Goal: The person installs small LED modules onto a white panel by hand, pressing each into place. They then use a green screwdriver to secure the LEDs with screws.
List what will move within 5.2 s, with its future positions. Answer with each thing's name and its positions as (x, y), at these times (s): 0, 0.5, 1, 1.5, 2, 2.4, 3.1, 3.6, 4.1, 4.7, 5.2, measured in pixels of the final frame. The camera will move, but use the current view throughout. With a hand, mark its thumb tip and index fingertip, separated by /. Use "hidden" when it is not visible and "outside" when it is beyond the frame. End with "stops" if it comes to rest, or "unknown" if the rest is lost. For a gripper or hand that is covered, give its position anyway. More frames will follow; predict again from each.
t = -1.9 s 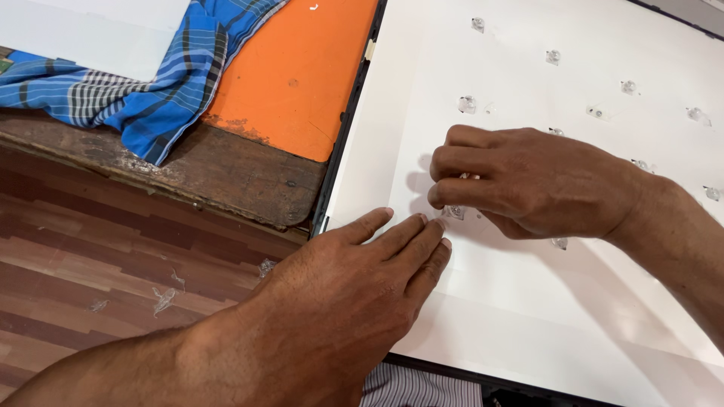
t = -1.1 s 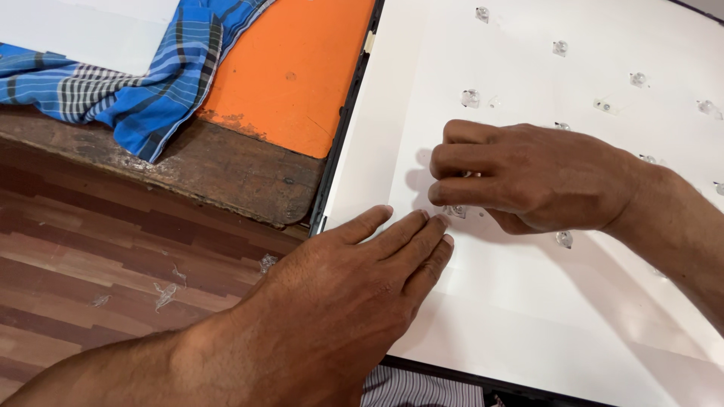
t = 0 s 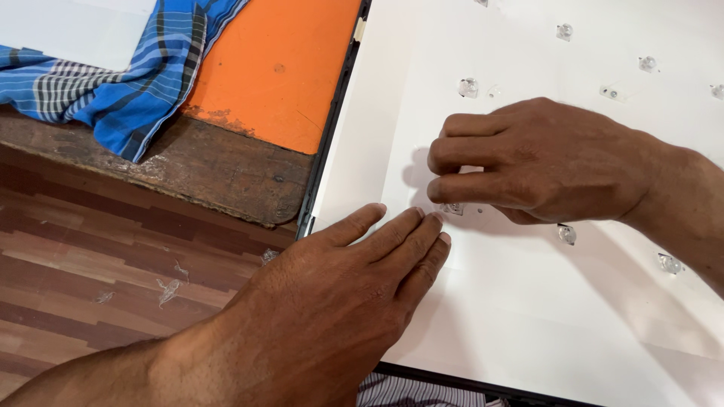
left hand: (414, 392)/(434, 249) (418, 372)/(431, 247) (415, 371)/(432, 245) (411, 377)/(428, 243) (381, 364)/(429, 240) (369, 352)/(420, 246) (385, 358)/(426, 244) (377, 341)/(425, 244) (378, 347)/(427, 246) (381, 359)/(425, 242) (379, 353)/(432, 239)
right hand: (475, 189)/(438, 187) (464, 199)/(437, 195) (472, 208)/(446, 194) (463, 203)/(440, 190) (472, 185)/(450, 188) (469, 179)/(448, 183) (480, 181)/(447, 185) (471, 174)/(453, 184) (474, 180)/(447, 184) (471, 183)/(444, 189) (461, 187)/(444, 188)

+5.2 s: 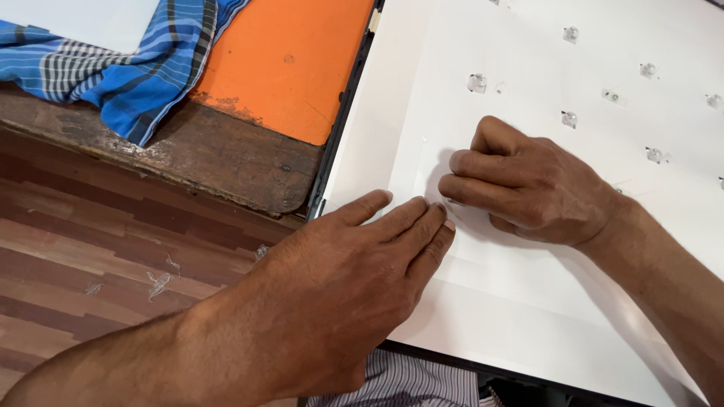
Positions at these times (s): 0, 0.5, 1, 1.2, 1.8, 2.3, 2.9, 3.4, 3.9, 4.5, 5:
metal razor blade: hidden hidden hidden hidden (478, 179) (457, 192) (453, 195) (459, 205) (457, 193) (471, 172) (484, 153)
left hand: (380, 343)/(438, 231) (375, 338)/(436, 236) (372, 347)/(437, 231) (366, 346)/(436, 232) (368, 326)/(432, 223) (371, 314)/(423, 223) (385, 328)/(413, 224) (368, 331)/(402, 235) (375, 322)/(411, 220) (370, 308)/(406, 216) (363, 340)/(388, 253)
right hand: (464, 183)/(449, 183) (467, 184)/(443, 176) (464, 174)/(454, 174) (466, 169)/(452, 176) (492, 182)/(480, 169) (470, 194)/(461, 178) (471, 194)/(460, 180) (471, 204)/(456, 189) (477, 194)/(466, 177) (472, 199)/(455, 188) (496, 151)/(502, 140)

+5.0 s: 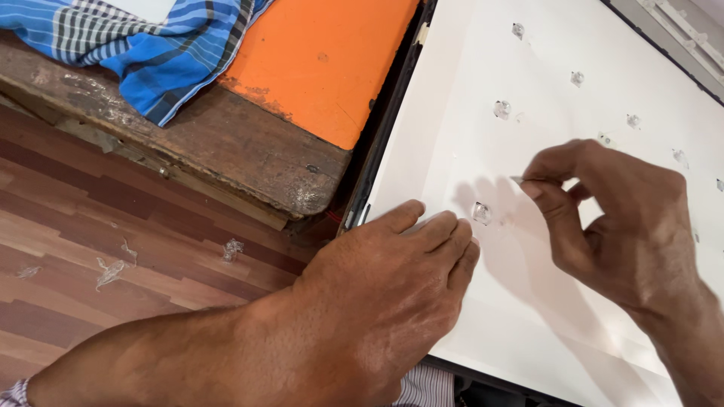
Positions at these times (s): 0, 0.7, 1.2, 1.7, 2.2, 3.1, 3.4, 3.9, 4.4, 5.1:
metal razor blade: (518, 181) hidden hidden hidden hidden hidden hidden hidden (479, 202) (473, 201)
left hand: (387, 354)/(418, 267) (410, 336)/(430, 257) (426, 366)/(455, 246) (429, 373)/(457, 246) (431, 378)/(459, 249) (403, 372)/(462, 248) (383, 350)/(461, 243) (402, 382)/(463, 248) (418, 373)/(464, 247) (421, 374)/(460, 248)
right hand: (531, 181)/(539, 172) (484, 204)/(468, 203) (497, 203)/(471, 205) (491, 207)/(468, 207) (475, 213)/(467, 208) (471, 209)/(468, 204) (476, 205)/(470, 202) (476, 191)/(471, 189) (481, 199)/(479, 197) (478, 200)/(473, 198)

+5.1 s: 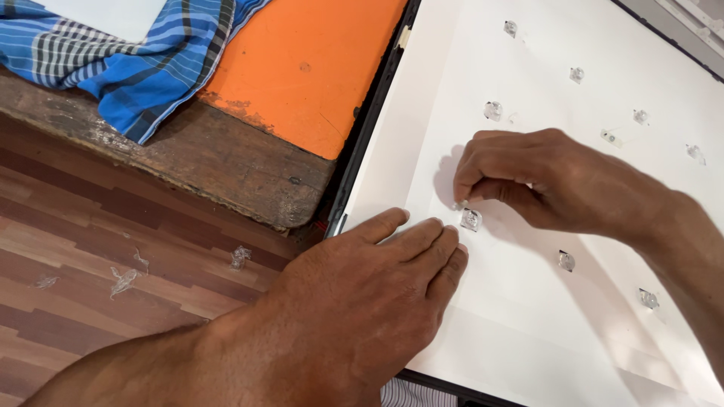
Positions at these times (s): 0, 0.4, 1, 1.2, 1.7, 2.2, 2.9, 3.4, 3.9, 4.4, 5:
left hand: (412, 381)/(449, 252) (410, 376)/(451, 249) (415, 383)/(447, 250) (414, 383)/(450, 250) (416, 369)/(450, 249) (416, 349)/(448, 249) (394, 391)/(446, 250) (384, 374)/(444, 250) (396, 385)/(446, 254) (396, 378)/(445, 256) (424, 361)/(442, 262)
right hand: (470, 202)/(464, 200) (474, 198)/(466, 199) (477, 210)/(457, 207) (493, 202)/(456, 207) (475, 203)/(458, 209) (482, 205)/(463, 210) (463, 208)/(451, 217) (470, 200)/(449, 217) (474, 199)/(442, 223) (486, 195)/(459, 205) (468, 200)/(460, 206)

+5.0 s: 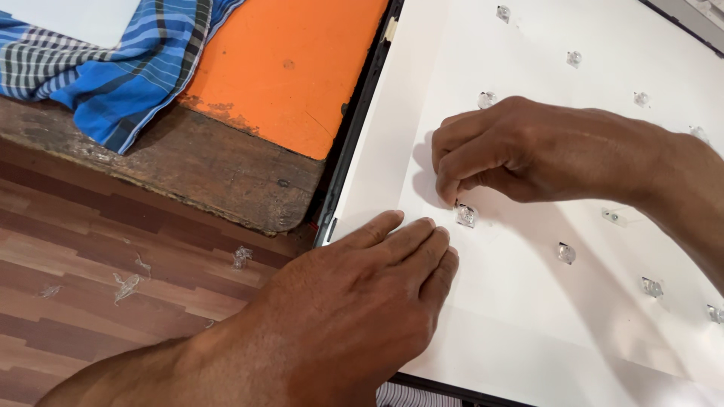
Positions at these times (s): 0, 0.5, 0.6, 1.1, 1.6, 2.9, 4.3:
left hand: (418, 359)/(433, 258) (415, 366)/(433, 255) (428, 374)/(435, 255) (427, 364)/(430, 257) (434, 368)/(437, 252) (422, 243)/(433, 207) (445, 209)/(443, 201)
right hand: (458, 194)/(450, 201) (475, 205)/(444, 208) (470, 208)/(444, 207) (467, 212)/(443, 214) (471, 210)/(453, 212) (511, 212)/(511, 201) (480, 241)/(484, 233)

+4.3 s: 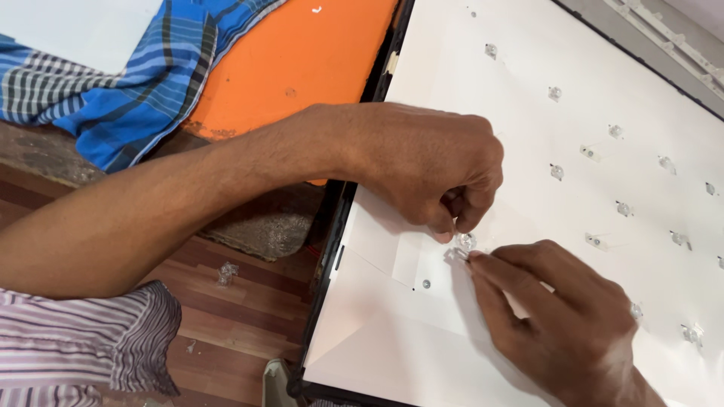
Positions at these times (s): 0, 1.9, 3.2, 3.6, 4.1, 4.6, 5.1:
metal razor blade: (463, 254) (488, 208) stops
green screwdriver: hidden hidden (563, 241) (544, 284) (535, 322) (527, 328) (525, 312)
left hand: (446, 236)/(444, 229) (461, 202)/(453, 195) (464, 232)/(459, 225) (451, 221)/(458, 209) (445, 211)/(454, 200) (443, 211)/(453, 201) (436, 225)/(433, 212)

